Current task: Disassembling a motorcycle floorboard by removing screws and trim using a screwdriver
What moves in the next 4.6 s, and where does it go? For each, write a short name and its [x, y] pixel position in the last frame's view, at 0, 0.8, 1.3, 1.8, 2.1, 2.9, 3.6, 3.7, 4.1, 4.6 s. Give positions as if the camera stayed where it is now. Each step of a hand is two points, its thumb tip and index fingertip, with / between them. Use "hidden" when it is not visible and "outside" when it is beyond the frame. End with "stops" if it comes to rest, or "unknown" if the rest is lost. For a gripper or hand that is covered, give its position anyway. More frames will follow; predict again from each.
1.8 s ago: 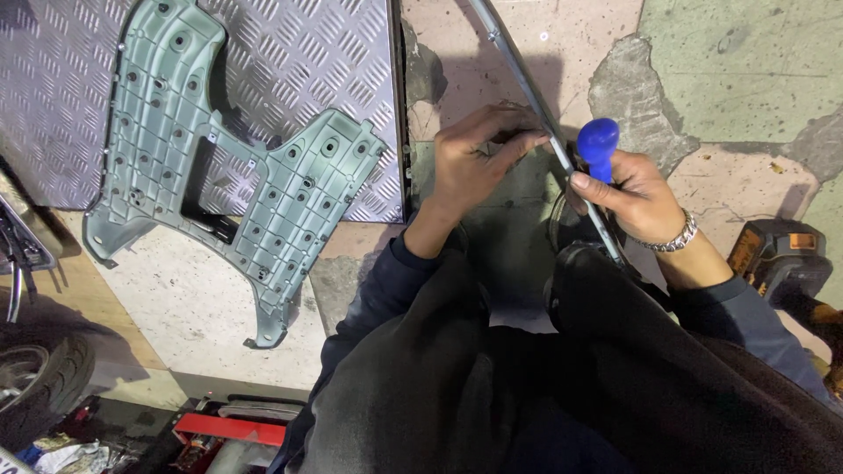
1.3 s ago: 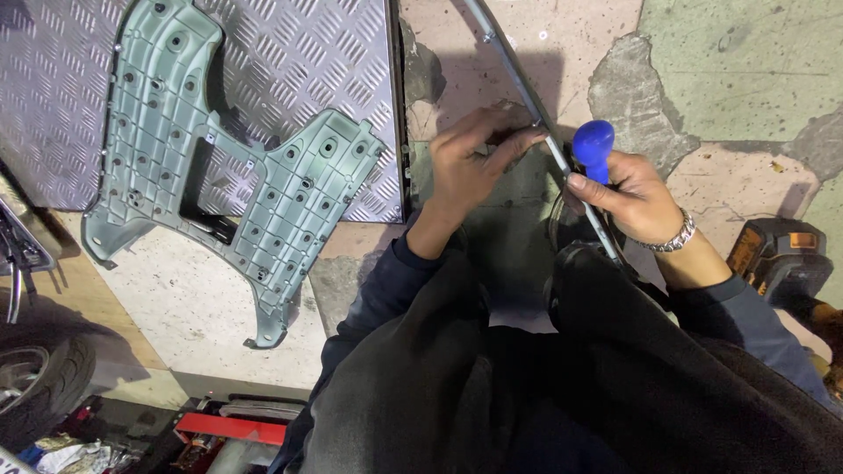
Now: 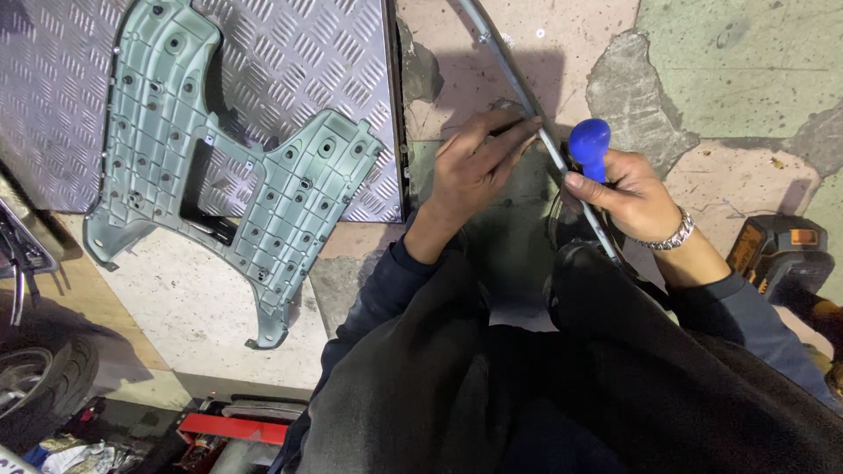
blue-handled screwdriver: [590, 147] [582, 150] [580, 155] [580, 156] [580, 155] [580, 152] [577, 154] [577, 154] [575, 154] [593, 130]
left hand: [527, 132]/[539, 115] [525, 132]/[527, 113] [527, 135]/[526, 119] [532, 139]/[529, 124] [523, 137]/[523, 121] [524, 142]/[532, 126] [525, 141]/[529, 129] [525, 140]/[530, 127] [526, 143]/[533, 131] [499, 130]/[504, 116]
right hand: [575, 181]/[576, 190] [572, 186]/[569, 188] [572, 191]/[562, 186] [571, 189]/[564, 192] [571, 188]/[560, 184] [572, 189]/[559, 180] [570, 192]/[558, 181] [569, 191]/[558, 183] [566, 190]/[555, 185] [570, 159]/[582, 180]

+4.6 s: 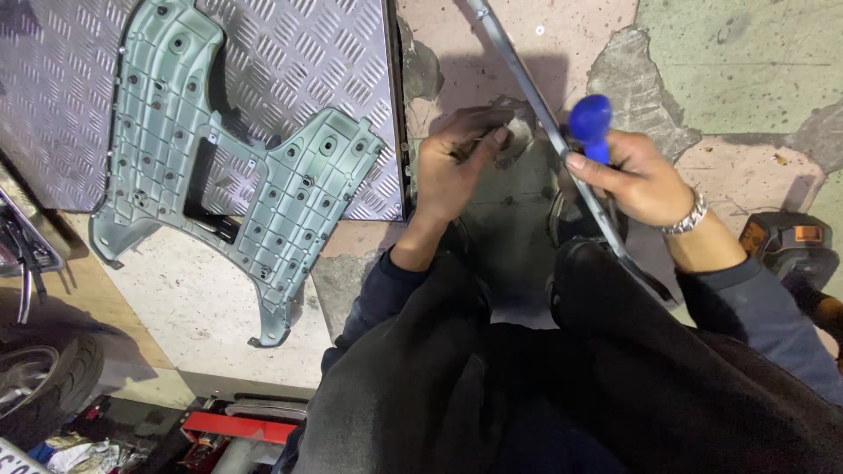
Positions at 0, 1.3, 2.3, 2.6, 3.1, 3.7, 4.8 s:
long curved grey-green and black trim strip: [539, 105] [487, 128] [462, 126] [468, 122] [452, 108] [412, 68] [429, 80]
blue-handled screwdriver: [591, 129] [571, 199] [551, 210] [553, 189] [597, 137] [589, 166] [594, 166]
left hand: [500, 127]/[504, 113] [451, 101]/[465, 97] [423, 108]/[437, 103] [435, 102]/[455, 95] [470, 125]/[479, 111] [404, 79]/[424, 48] [413, 94]/[443, 79]
right hand: [570, 158]/[582, 178] [595, 249]/[579, 199] [588, 245]/[550, 231] [591, 223]/[562, 220] [629, 201]/[620, 184] [631, 210]/[638, 179] [642, 207]/[647, 174]

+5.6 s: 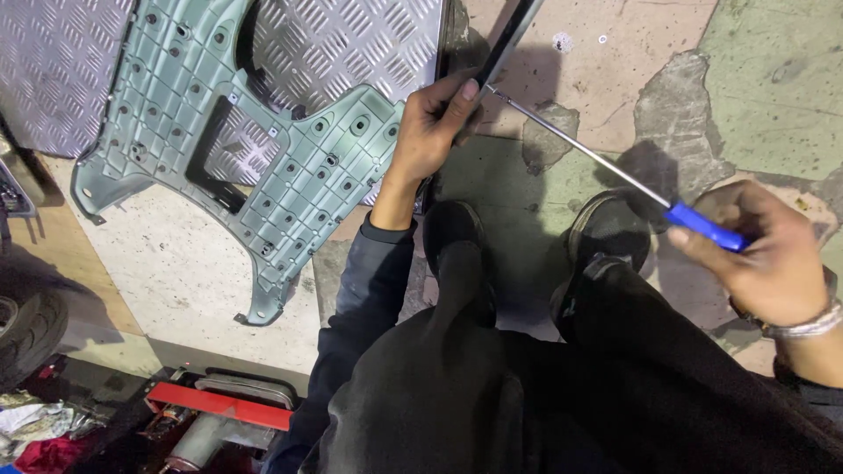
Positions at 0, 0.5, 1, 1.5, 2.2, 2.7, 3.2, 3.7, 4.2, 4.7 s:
long curved grey-green and black trim strip: [498, 58] [557, 90] [488, 60] [487, 58] [491, 60] [490, 57] [498, 60] [493, 60] [449, 59] [485, 77]
blue-handled screwdriver: [637, 184] [615, 200] [611, 185] [610, 180] [611, 202] [616, 168] [618, 179] [612, 181] [648, 111] [620, 30]
left hand: [474, 90]/[491, 81] [512, 122]/[525, 112] [467, 85]/[488, 95] [465, 85]/[492, 85] [472, 91]/[489, 102] [471, 90]/[480, 110] [477, 93]/[494, 99] [472, 98]/[486, 109] [444, 75]/[462, 66] [466, 24]/[488, 27]
right hand: [678, 233]/[707, 232] [653, 229]/[628, 248] [647, 230]/[651, 214] [649, 227]/[653, 209] [660, 226]/[624, 243] [663, 202]/[679, 181] [660, 207]/[685, 224] [646, 212]/[666, 213] [645, 153]/[685, 178] [586, 25]/[608, 22]

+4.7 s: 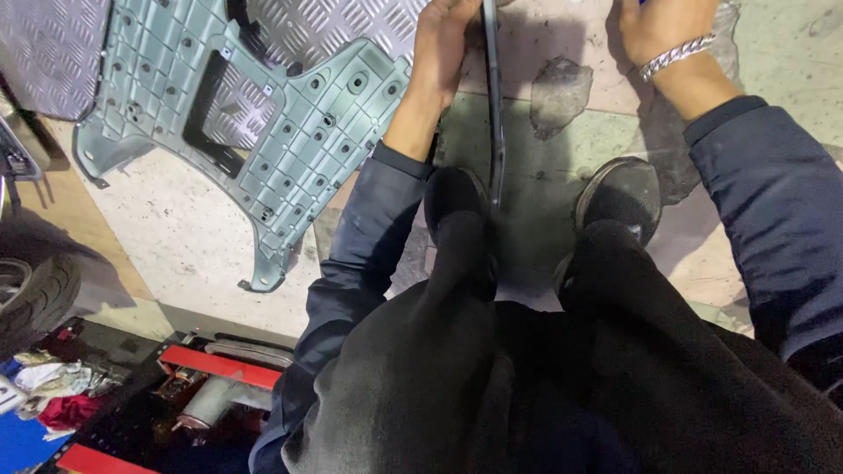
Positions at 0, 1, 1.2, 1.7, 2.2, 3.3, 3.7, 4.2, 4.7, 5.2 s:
long curved grey-green and black trim strip: [493, 53] [535, 80] [535, 80] [535, 80] [535, 80] [544, 63] [561, 46] [556, 47] [554, 46] [550, 42]
blue-handled screwdriver: [643, 4] [619, 147] [607, 147] [568, 176] [578, 176] [638, 158] [638, 157] [643, 156] [640, 161] [633, 157]
small silver screw: hidden [576, 205] [579, 205] [476, 96] [475, 111] [570, 42] [573, 40] [575, 35] [569, 40] [562, 37]
left hand: outside [575, 216]/[577, 197] [572, 211]/[574, 195] [465, 97]/[472, 89] [465, 107]/[470, 96] [531, 129]/[520, 107] [558, 150]/[538, 136] [549, 145]/[538, 139] [542, 141]/[531, 136] [540, 138]/[526, 137]
right hand: outside [589, 207]/[595, 204] [593, 214]/[598, 208] [591, 217]/[601, 215] [601, 211]/[614, 200] [666, 211]/[670, 205] [668, 213]/[672, 204] [673, 212]/[677, 204] [671, 213]/[673, 206] [665, 211]/[666, 204]

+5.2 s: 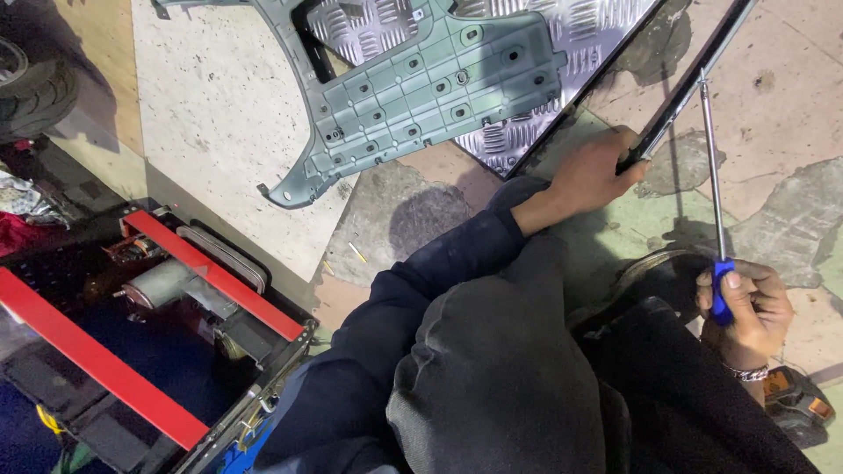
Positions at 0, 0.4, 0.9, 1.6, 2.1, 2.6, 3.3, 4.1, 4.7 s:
long curved grey-green and black trim strip: [692, 74] [693, 76] [675, 79] [632, 93] [638, 94] [641, 95] [638, 91] [636, 89] [646, 84]
blue-handled screwdriver: [718, 217] [721, 219] [707, 216] [671, 290] [663, 283] [672, 282] [660, 275] [663, 271] [674, 263]
small silver screw: [703, 74] [706, 76] [690, 76] [560, 188] [549, 186] [547, 189] [536, 186] stops
left hand: [643, 166]/[622, 159] [643, 167]/[623, 160] [634, 166]/[627, 152] [620, 116]/[635, 119] [621, 124]/[643, 127] [624, 132]/[638, 136] [615, 131]/[631, 132] stops
right hand: [732, 278]/[732, 272] [733, 280]/[734, 273] [725, 281]/[728, 274] [710, 346]/[727, 325] [703, 337]/[721, 318] [716, 330]/[747, 321] [699, 324]/[740, 307] [704, 310]/[755, 323] [718, 301]/[745, 301]

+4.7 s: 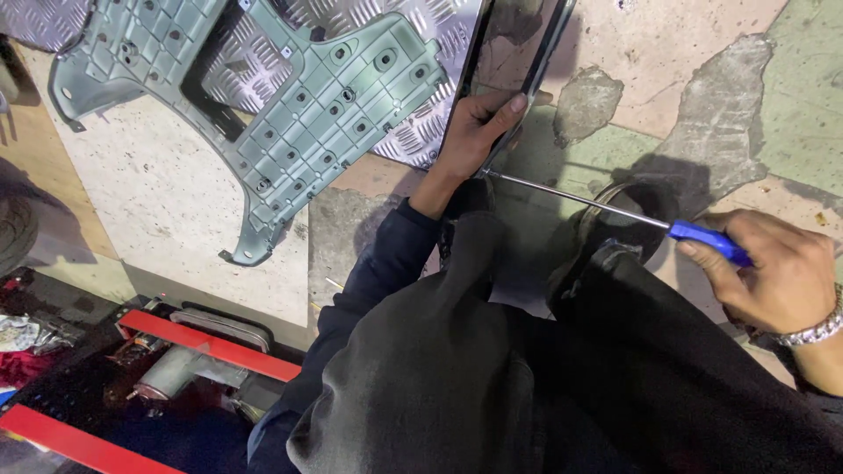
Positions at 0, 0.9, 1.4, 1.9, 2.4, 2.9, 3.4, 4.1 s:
long curved grey-green and black trim strip: [549, 49] [574, 55] [555, 64] [588, 66] [591, 65] [548, 42] [530, 3] [526, 15]
blue-handled screwdriver: [635, 216] [646, 242] [656, 169] [670, 66] [644, 76] [670, 91] [676, 132] [658, 136]
small silver screw: [487, 172] [510, 184] hidden hidden hidden hidden hidden hidden
left hand: [522, 104]/[543, 102] [538, 123]/[545, 145] [547, 130]/[563, 117] [578, 176]/[591, 168] [564, 87]/[580, 52] [537, 27]/outside [520, 7]/[556, 2] [515, 12]/[542, 13]
right hand: [686, 244]/[715, 238] [704, 263]/[705, 263] [770, 222]/[764, 252] [612, 117]/[620, 107] [585, 143]/[603, 156] [621, 153]/[622, 171] [695, 202]/[705, 170] [690, 208]/[702, 177]

